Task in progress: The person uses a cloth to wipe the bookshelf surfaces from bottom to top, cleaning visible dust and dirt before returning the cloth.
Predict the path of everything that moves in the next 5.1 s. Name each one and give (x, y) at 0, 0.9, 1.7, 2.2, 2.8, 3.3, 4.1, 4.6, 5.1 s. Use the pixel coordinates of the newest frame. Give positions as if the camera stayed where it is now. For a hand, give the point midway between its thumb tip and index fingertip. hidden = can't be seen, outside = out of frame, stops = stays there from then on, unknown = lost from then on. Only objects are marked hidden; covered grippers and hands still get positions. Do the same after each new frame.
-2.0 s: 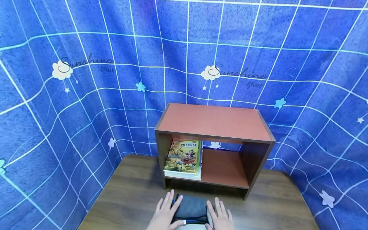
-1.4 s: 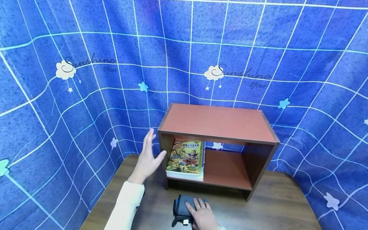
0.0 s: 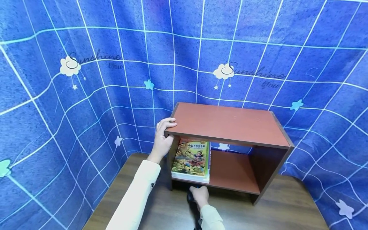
folded dark gray cloth: (186, 196) (176, 185) (175, 186) (175, 183) (174, 185) (176, 183) (178, 185) stops

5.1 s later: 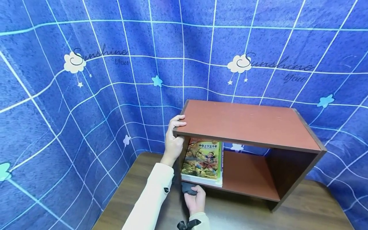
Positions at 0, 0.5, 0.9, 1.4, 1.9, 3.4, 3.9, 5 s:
folded dark gray cloth: (189, 188) (201, 191) (194, 190) (189, 190) (189, 189) (263, 205) (266, 208) (267, 208)
right hand: (188, 183) (200, 185) (192, 184) (188, 185) (188, 183) (262, 197) (265, 208) (266, 206)

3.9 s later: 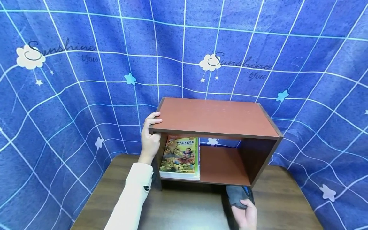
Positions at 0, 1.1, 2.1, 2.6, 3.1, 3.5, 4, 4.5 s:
folded dark gray cloth: (238, 195) (239, 195) (240, 194) (236, 191) (215, 189) (187, 187) (171, 187) (173, 189)
right hand: (237, 194) (238, 193) (238, 188) (235, 184) (214, 183) (185, 180) (169, 183) (171, 186)

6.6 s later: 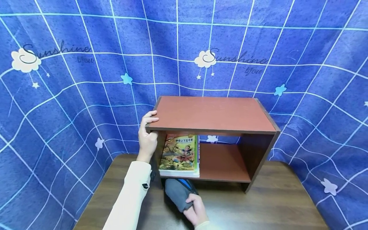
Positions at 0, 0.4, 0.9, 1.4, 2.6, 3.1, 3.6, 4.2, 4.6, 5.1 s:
folded dark gray cloth: (180, 193) (216, 193) (239, 195) hidden (230, 207) (230, 207) (231, 201) (225, 190) (244, 187) (250, 183)
left hand: (154, 124) (153, 125) (153, 125) (153, 124) (153, 125) (150, 126) (237, 212) (221, 191) (240, 188) (248, 183)
right hand: (181, 193) (215, 193) (238, 197) unknown

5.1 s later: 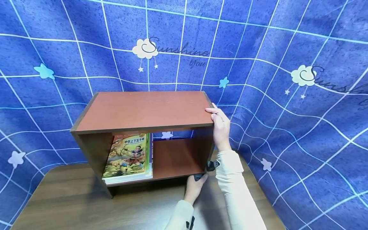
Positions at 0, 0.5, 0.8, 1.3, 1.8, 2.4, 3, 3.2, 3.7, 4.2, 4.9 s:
folded dark gray cloth: (198, 177) (199, 179) (199, 179) (198, 179) (200, 181) (201, 182) (200, 182) (201, 183) (200, 180) (200, 179) (197, 190)
left hand: (201, 175) (196, 177) (196, 177) (197, 180) (197, 178) (195, 178) (196, 180) (196, 182) (197, 180) (196, 179) (194, 191)

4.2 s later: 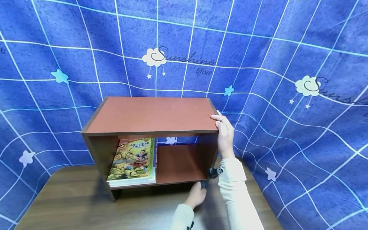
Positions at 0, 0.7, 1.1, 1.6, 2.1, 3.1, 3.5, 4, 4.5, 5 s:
folded dark gray cloth: (204, 185) (201, 192) (192, 179) (190, 163) (188, 162) (184, 153) (184, 151) (185, 158) (188, 170) (186, 158)
left hand: (200, 185) (198, 197) (184, 174) (187, 175) (187, 163) (195, 155) (195, 153) (198, 165) (200, 177) (198, 165)

